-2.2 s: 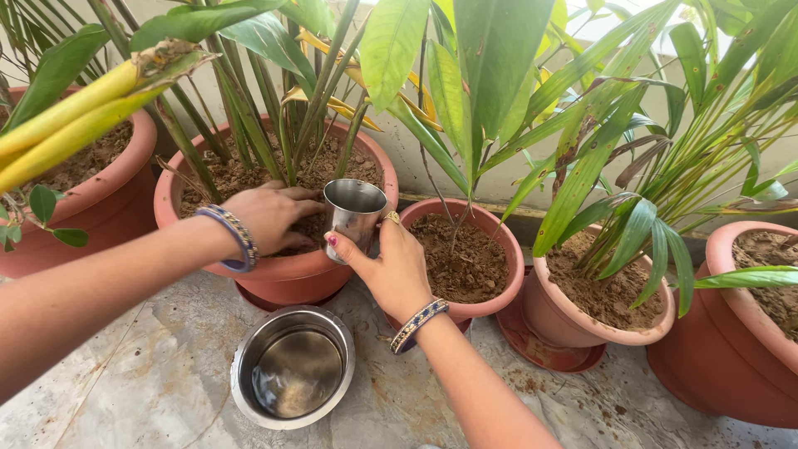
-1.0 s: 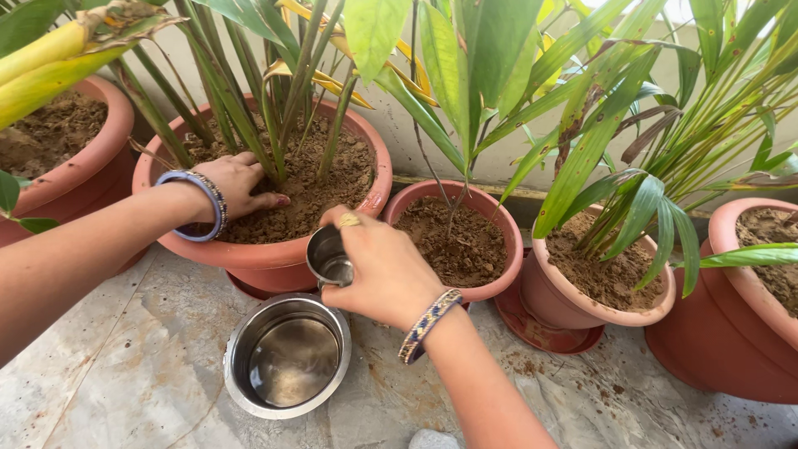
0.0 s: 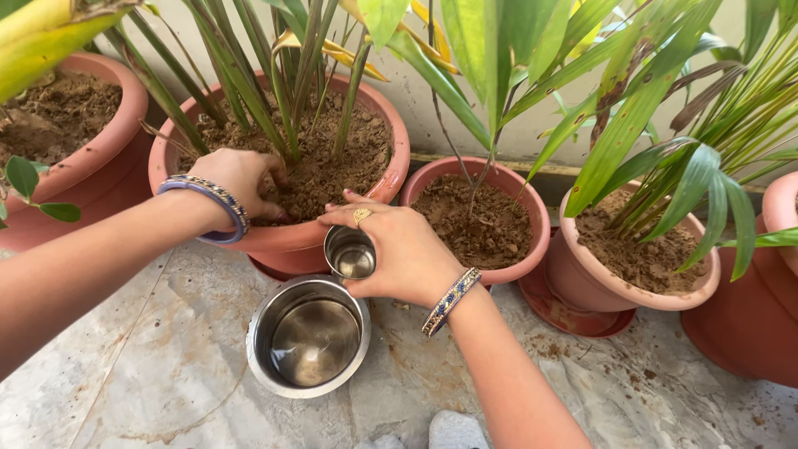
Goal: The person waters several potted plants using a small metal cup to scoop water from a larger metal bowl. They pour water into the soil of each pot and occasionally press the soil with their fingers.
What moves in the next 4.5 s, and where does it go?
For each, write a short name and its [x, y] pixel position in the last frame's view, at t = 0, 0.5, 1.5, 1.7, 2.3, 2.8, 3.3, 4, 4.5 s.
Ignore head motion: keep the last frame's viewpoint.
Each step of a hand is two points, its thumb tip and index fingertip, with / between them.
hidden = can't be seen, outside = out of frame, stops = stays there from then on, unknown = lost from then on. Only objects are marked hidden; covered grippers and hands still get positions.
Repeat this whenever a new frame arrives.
left hand: [276, 216]/[278, 183] [303, 191]/[315, 165] [252, 195]/[272, 179] [283, 190]/[304, 162] [256, 219]/[280, 204] [297, 189]/[316, 178] [249, 211]/[264, 202] [255, 223]/[289, 212] [248, 184]/[271, 152]

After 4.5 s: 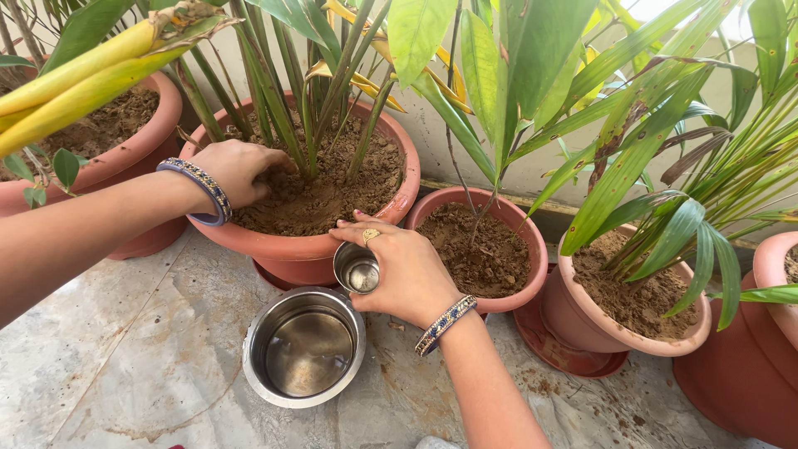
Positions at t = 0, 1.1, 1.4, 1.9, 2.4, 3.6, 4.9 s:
left hand: [265, 192]/[291, 164] [315, 209]/[296, 165] [316, 209]/[292, 172] [291, 182]/[331, 173] [300, 220]/[333, 199] [319, 222]/[346, 201] [282, 230]/[317, 224]

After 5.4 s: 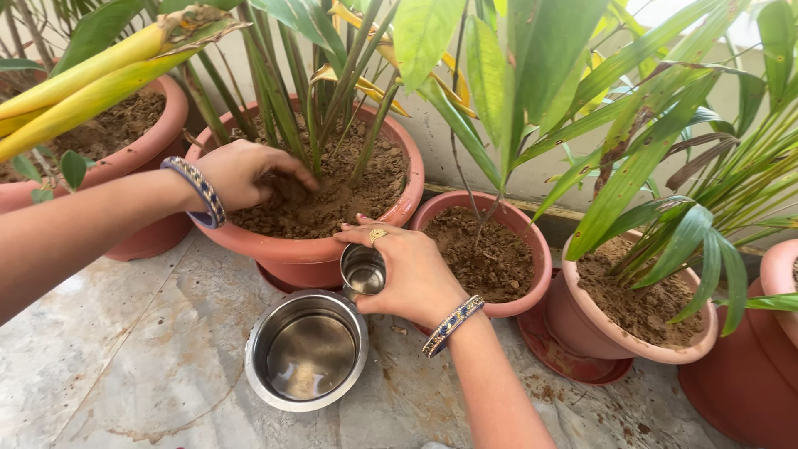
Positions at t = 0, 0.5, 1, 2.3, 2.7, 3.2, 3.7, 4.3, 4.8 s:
left hand: [265, 194]/[311, 186] [280, 231]/[309, 187] [280, 198]/[300, 178] [271, 198]/[313, 188] [315, 226]/[328, 200] [269, 194]/[301, 202] [320, 228]/[330, 210] [258, 191]/[272, 181] [279, 188]/[291, 176]

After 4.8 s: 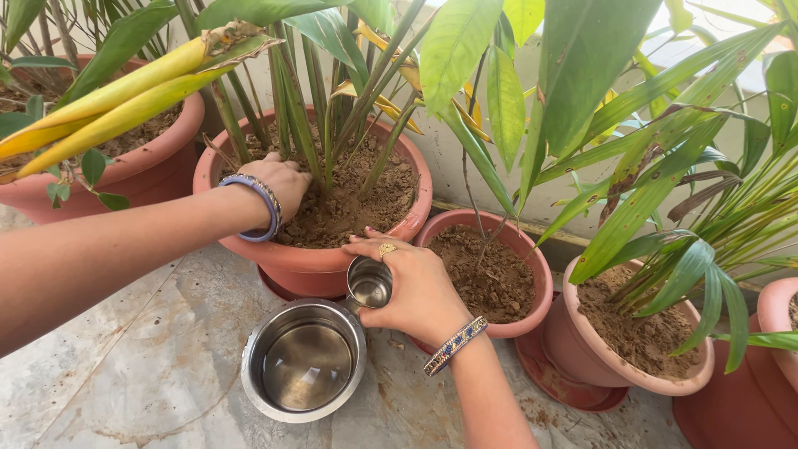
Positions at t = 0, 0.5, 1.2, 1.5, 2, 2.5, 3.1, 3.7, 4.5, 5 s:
left hand: [291, 193]/[303, 182] [296, 199]/[316, 204] [301, 192]/[304, 186] [325, 195]/[335, 201] [346, 191]/[345, 189] [351, 207]/[369, 206] [287, 241]/[325, 232] [282, 249]/[326, 211] [303, 192]/[321, 188] [295, 217]/[313, 216]

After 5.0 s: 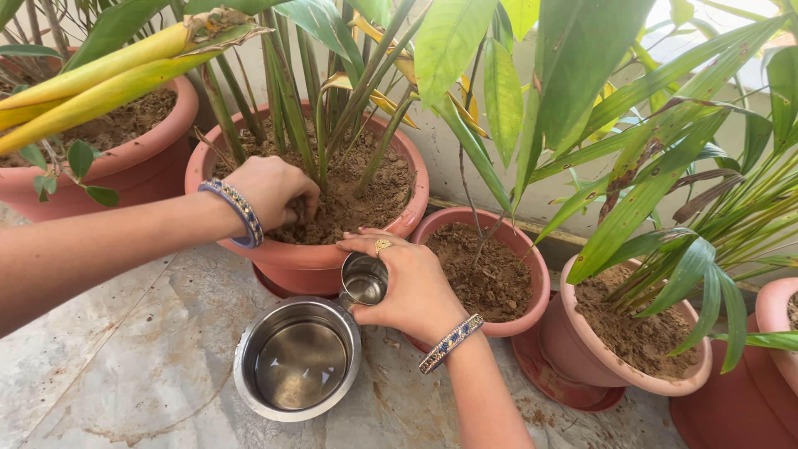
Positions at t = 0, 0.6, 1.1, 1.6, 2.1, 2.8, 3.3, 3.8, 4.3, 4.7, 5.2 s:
left hand: [288, 215]/[306, 214] [284, 239]/[302, 191] [281, 214]/[318, 190] [311, 237]/[330, 219] [273, 182]/[302, 183] [298, 234]/[315, 226] [328, 199]/[347, 195] [351, 186]/[347, 175] [327, 200]/[341, 186] [306, 244]/[336, 234] [287, 178]/[313, 175]

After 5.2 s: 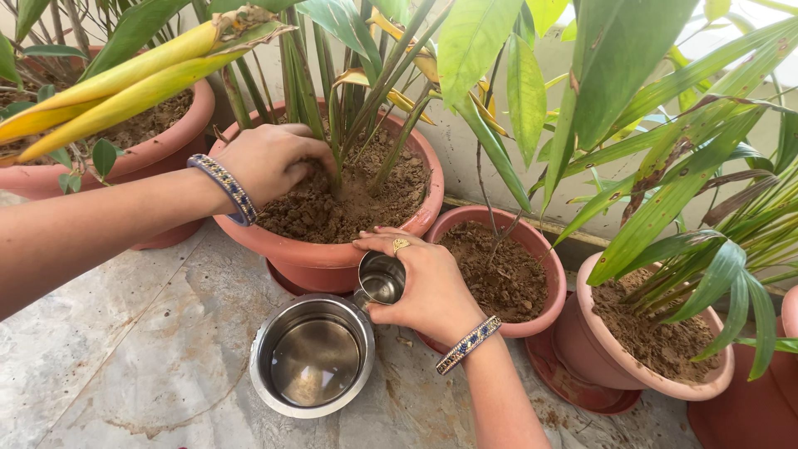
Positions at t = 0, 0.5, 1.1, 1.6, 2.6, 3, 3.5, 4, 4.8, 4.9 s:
small steel cup: [380, 278] [379, 279] [379, 277] [379, 277] [380, 277] [381, 275] [379, 276] [380, 276] [382, 263] [377, 254]
left hand: [302, 173]/[327, 171] [308, 235]/[331, 209] [298, 181]/[306, 167] [327, 214]/[358, 209] [331, 236]/[348, 214] [305, 189]/[326, 186] [354, 224]/[357, 189] [315, 207]/[335, 200] [308, 219]/[335, 212] [301, 198]/[331, 195]
right hand: [369, 309]/[358, 244] [368, 309]/[358, 244] [368, 308]/[357, 243] [369, 309]/[358, 242] [371, 308]/[361, 242] [369, 307]/[362, 239] [363, 307]/[359, 240] [371, 305]/[359, 239] [368, 298]/[367, 224] [363, 287]/[382, 220]

